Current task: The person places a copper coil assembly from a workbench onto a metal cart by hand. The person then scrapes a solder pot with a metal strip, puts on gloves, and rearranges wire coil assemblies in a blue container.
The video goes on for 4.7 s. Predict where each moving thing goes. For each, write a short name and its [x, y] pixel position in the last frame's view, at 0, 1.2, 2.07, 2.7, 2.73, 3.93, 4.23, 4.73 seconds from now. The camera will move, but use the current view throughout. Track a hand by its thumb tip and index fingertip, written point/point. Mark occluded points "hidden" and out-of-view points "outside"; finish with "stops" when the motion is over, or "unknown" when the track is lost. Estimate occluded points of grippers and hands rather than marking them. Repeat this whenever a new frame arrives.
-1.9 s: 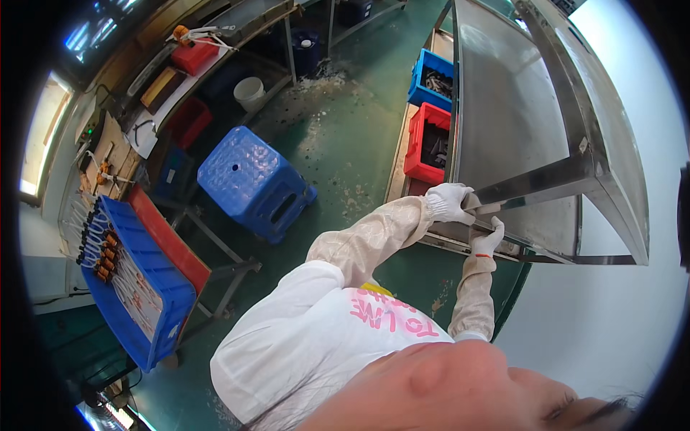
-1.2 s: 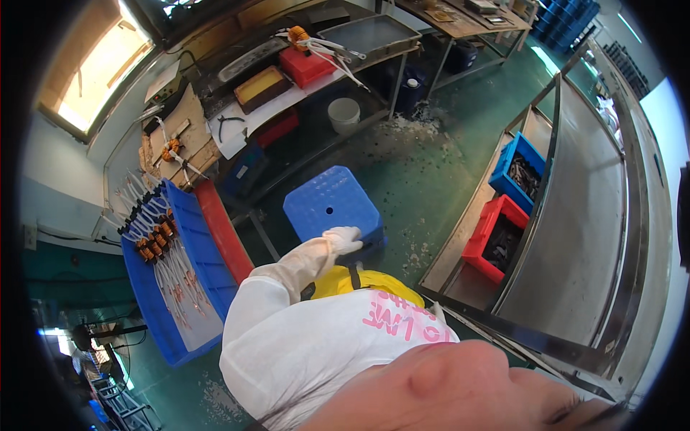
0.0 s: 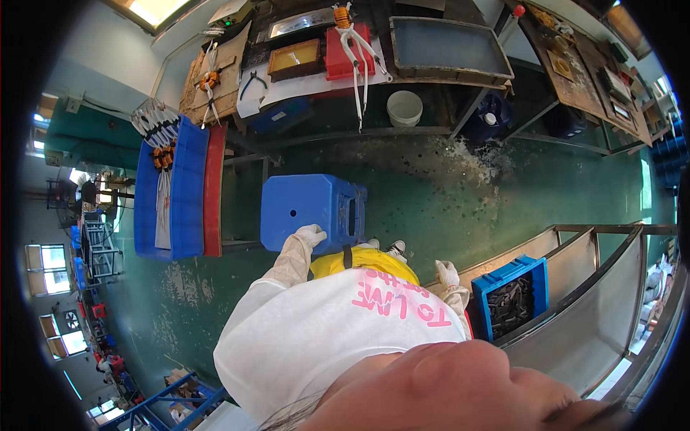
copper coil with white leads: [342, 18] [342, 18] [337, 20] [274, 53] [273, 52] [274, 71] [254, 75] [246, 95]
blue plastic stool: [310, 213] [327, 189] stops
left hand: [324, 234]/[318, 232] [330, 58]/[324, 55] [335, 25]/[340, 25] [261, 70]/[269, 58] [260, 69]/[269, 57] [259, 85]/[272, 72] [252, 88]/[250, 77] [255, 107]/[243, 105]
right hand: [438, 260]/[439, 264] [420, 166]/[426, 166] [446, 213]/[450, 219] [446, 189]/[452, 191] [446, 188]/[451, 191] [446, 192]/[452, 194] [448, 194]/[453, 197] [453, 197]/[458, 200]

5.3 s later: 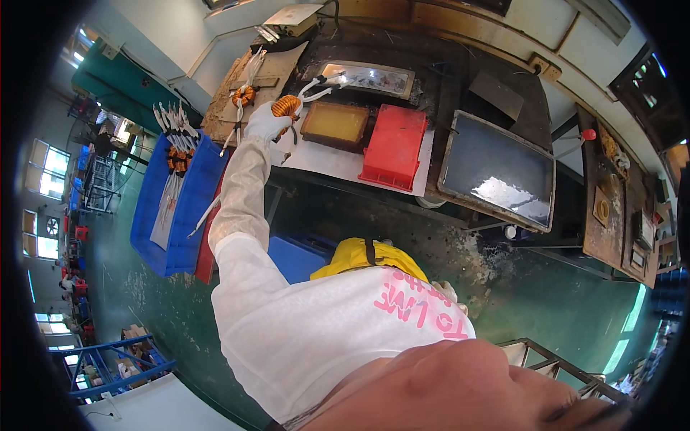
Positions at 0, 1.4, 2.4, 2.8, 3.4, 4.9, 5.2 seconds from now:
copper coil with white leads: [286, 107] [272, 114] [380, 131] [381, 136] [388, 147] [394, 165] [402, 197]
left hand: [292, 120]/[280, 112] [277, 125]/[266, 115] [389, 143]/[375, 135] [394, 149]/[374, 135] [400, 162]/[381, 148] [397, 183]/[386, 158] [400, 219]/[392, 191]
right hand: [434, 282]/[438, 285] [435, 282]/[439, 284] [434, 333]/[436, 334] [433, 333]/[435, 335] [437, 207]/[449, 188] [433, 160]/[428, 151] [440, 194]/[429, 189]

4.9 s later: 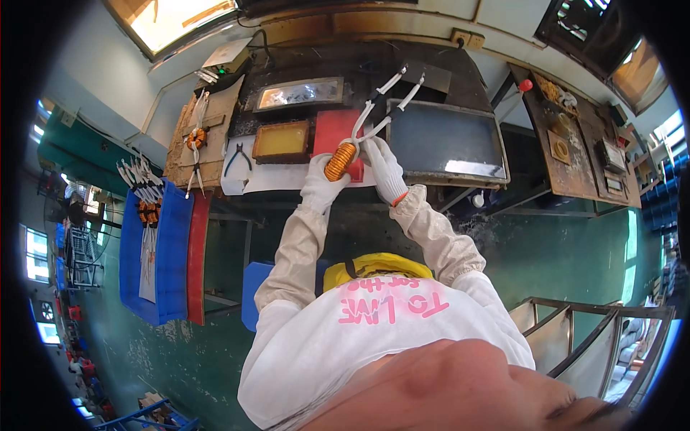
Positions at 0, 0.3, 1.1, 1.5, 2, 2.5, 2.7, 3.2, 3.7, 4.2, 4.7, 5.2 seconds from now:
copper coil with white leads: [341, 161] [355, 187] [376, 194] [405, 204] [454, 173] [473, 175] [470, 177] [426, 144] [377, 126] [372, 124] [392, 114] [403, 106]
left hand: [348, 176]/[332, 157] [359, 206]/[345, 184] [375, 210]/[364, 189] [393, 200]/[397, 186] [437, 180]/[441, 169] [391, 154]/[394, 149] [388, 150]/[395, 151] [336, 139]/[353, 139] [307, 138]/[317, 138] [308, 138]/[316, 138] [323, 110]/[332, 113] [347, 89]/[352, 91]
right hand: [372, 143]/[368, 138] [389, 174]/[379, 174] [399, 190]/[396, 186] [412, 206]/[402, 176] [444, 178]/[453, 154] [472, 180]/[478, 160] [470, 183]/[476, 161] [427, 150]/[434, 130] [376, 131]/[380, 111] [370, 128]/[373, 108] [392, 119]/[397, 100] [398, 108]/[408, 93]

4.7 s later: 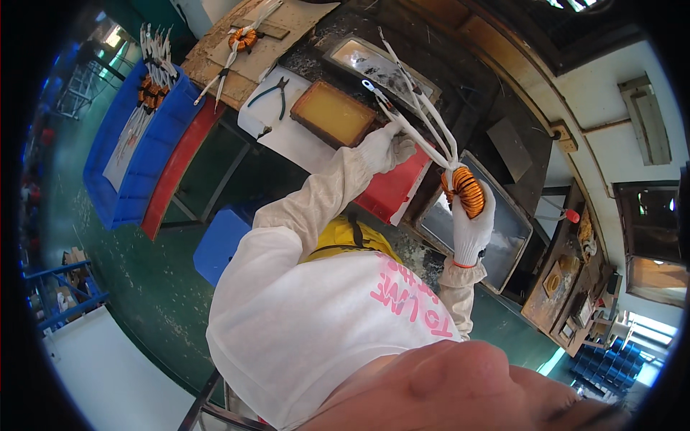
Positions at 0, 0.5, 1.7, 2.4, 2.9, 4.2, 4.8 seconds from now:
copper coil with white leads: [464, 190] [475, 182] [471, 177] [476, 192] [481, 243] [485, 328] [469, 315]
left hand: [398, 119]/[406, 132] [435, 111]/[439, 118] [432, 113]/[435, 118] [435, 122]/[438, 129] [467, 161]/[468, 160] [496, 270]/[493, 269] [458, 248]/[458, 257]
right hand: [460, 197]/[480, 183] [472, 188]/[492, 180] [468, 183]/[489, 174] [472, 200]/[494, 191] [476, 246]/[497, 243] [479, 327]/[493, 329] [466, 320]/[482, 320]

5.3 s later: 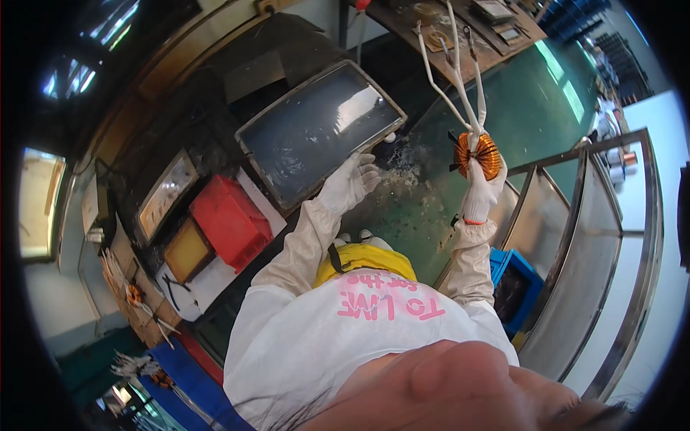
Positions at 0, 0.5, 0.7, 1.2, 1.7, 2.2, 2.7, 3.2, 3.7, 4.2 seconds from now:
copper coil with white leads: [478, 156] [571, 218] [587, 238] [601, 248] [596, 243] [595, 229] [602, 183] [602, 153] stops
metal shelf cart: [577, 259] [577, 259] [577, 259] [577, 259] [577, 259] [577, 259] [577, 259] [577, 259] [577, 259] [616, 180]
left hand: [353, 155]/[369, 158] [389, 171]/[401, 177] [394, 173]/[402, 177] [450, 191]/[456, 195] [462, 172]/[468, 177] [443, 160]/[449, 165] [458, 151]/[463, 154] [476, 152]/[482, 155] [483, 160]/[488, 162] [476, 170]/[480, 171]
right hand: [474, 159]/[491, 152] [562, 218]/[568, 221] [586, 236]/[589, 243] [592, 237]/[599, 247] [585, 249]/[597, 242] [577, 236]/[597, 230] [586, 187]/[603, 185] [586, 155]/[603, 155] [584, 176]/[592, 177] [583, 130]/[585, 126]

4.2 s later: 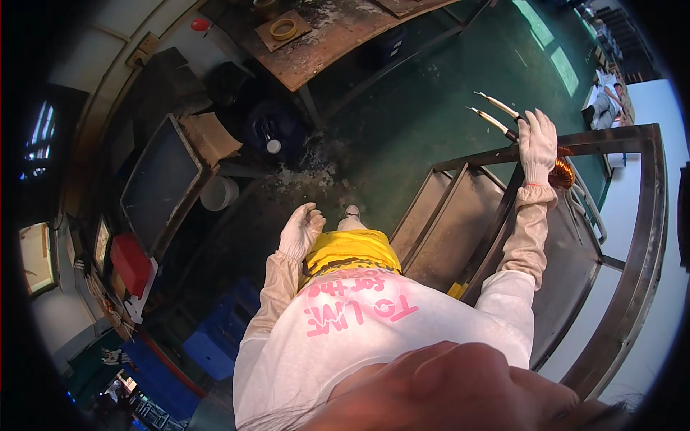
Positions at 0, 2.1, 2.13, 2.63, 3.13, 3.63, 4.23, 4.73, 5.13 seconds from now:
metal shelf cart: [539, 259] outside stops
left hand: [304, 204]/[312, 204] [224, 331]/[224, 325] [225, 335]/[225, 329] [228, 327]/[228, 322] [189, 339]/[188, 333] [157, 360]/[158, 358] [145, 353]/[147, 355] [143, 354]/[143, 354] [141, 352]/[142, 353]
right hand: [520, 120]/[528, 111] [278, 221]/[282, 209] [263, 224]/[266, 212] [189, 298]/[187, 291] [132, 291]/[128, 286] [129, 274]/[131, 271] [125, 265]/[130, 264] stops

